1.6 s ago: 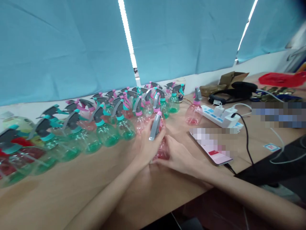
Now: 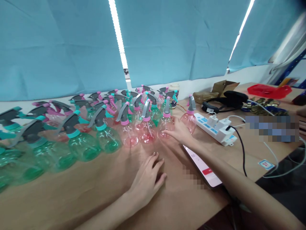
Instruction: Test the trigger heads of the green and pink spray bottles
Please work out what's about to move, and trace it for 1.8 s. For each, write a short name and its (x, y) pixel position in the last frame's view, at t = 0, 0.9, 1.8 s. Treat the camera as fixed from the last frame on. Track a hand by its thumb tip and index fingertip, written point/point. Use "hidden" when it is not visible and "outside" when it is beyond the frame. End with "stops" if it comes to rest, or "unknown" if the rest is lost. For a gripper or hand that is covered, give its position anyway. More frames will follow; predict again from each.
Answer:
pink spray bottle: (189, 118) (189, 118) (156, 154)
left hand: (164, 175)/(164, 163) (164, 173)/(164, 161) (155, 164)/(148, 139)
right hand: (163, 131)/(169, 116) (182, 121)/(193, 107) (150, 165)/(150, 147)

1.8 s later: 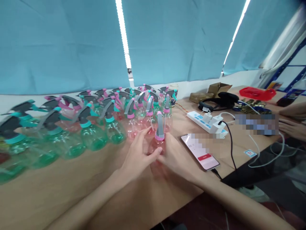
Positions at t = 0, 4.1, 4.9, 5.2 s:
pink spray bottle: (159, 142) (93, 171) stops
left hand: (159, 148)/(153, 128) (103, 156)/(101, 158) (103, 156)/(104, 155) (102, 156)/(104, 155)
right hand: (153, 150)/(154, 136) (125, 165)/(122, 154) stops

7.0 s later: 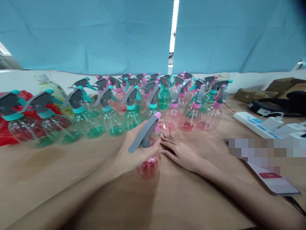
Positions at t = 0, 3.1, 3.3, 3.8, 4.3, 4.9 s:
left hand: (157, 140)/(160, 123) (157, 143)/(161, 121) (157, 144)/(162, 122) (155, 143)/(157, 137) (155, 143)/(157, 136) (155, 143)/(160, 124)

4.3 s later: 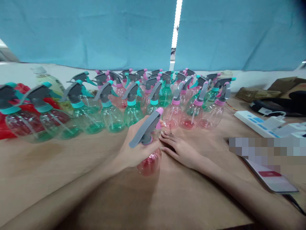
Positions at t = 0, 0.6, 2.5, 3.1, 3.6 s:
pink spray bottle: (149, 151) (150, 151) (149, 152) (150, 151) (190, 149)
left hand: (156, 139)/(157, 133) (155, 139)/(161, 121) (155, 139)/(158, 128) (156, 135)/(159, 121) (188, 135)/(190, 123)
right hand: (162, 150)/(158, 138) (162, 150)/(158, 139) (162, 150)/(158, 138) (161, 165)/(156, 139) (174, 176)/(176, 137)

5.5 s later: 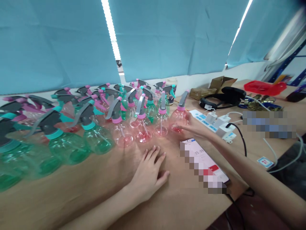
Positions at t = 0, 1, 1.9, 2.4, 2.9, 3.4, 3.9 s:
green spray bottle: outside outside outside outside hidden outside (57, 227)

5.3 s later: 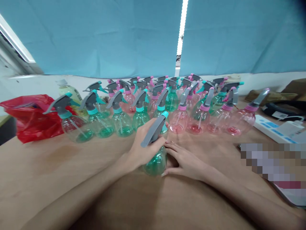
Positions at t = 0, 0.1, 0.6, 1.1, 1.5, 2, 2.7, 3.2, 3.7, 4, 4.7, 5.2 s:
left hand: (162, 137)/(167, 130) (161, 138)/(164, 135) (159, 138)/(164, 135) (159, 134)/(162, 124) (161, 136)/(162, 134) (161, 136)/(168, 123) (160, 137)/(165, 134) (160, 136)/(166, 128) (162, 134)/(166, 126) (163, 134)/(166, 124) (162, 135)/(167, 124) (159, 136)/(163, 133)

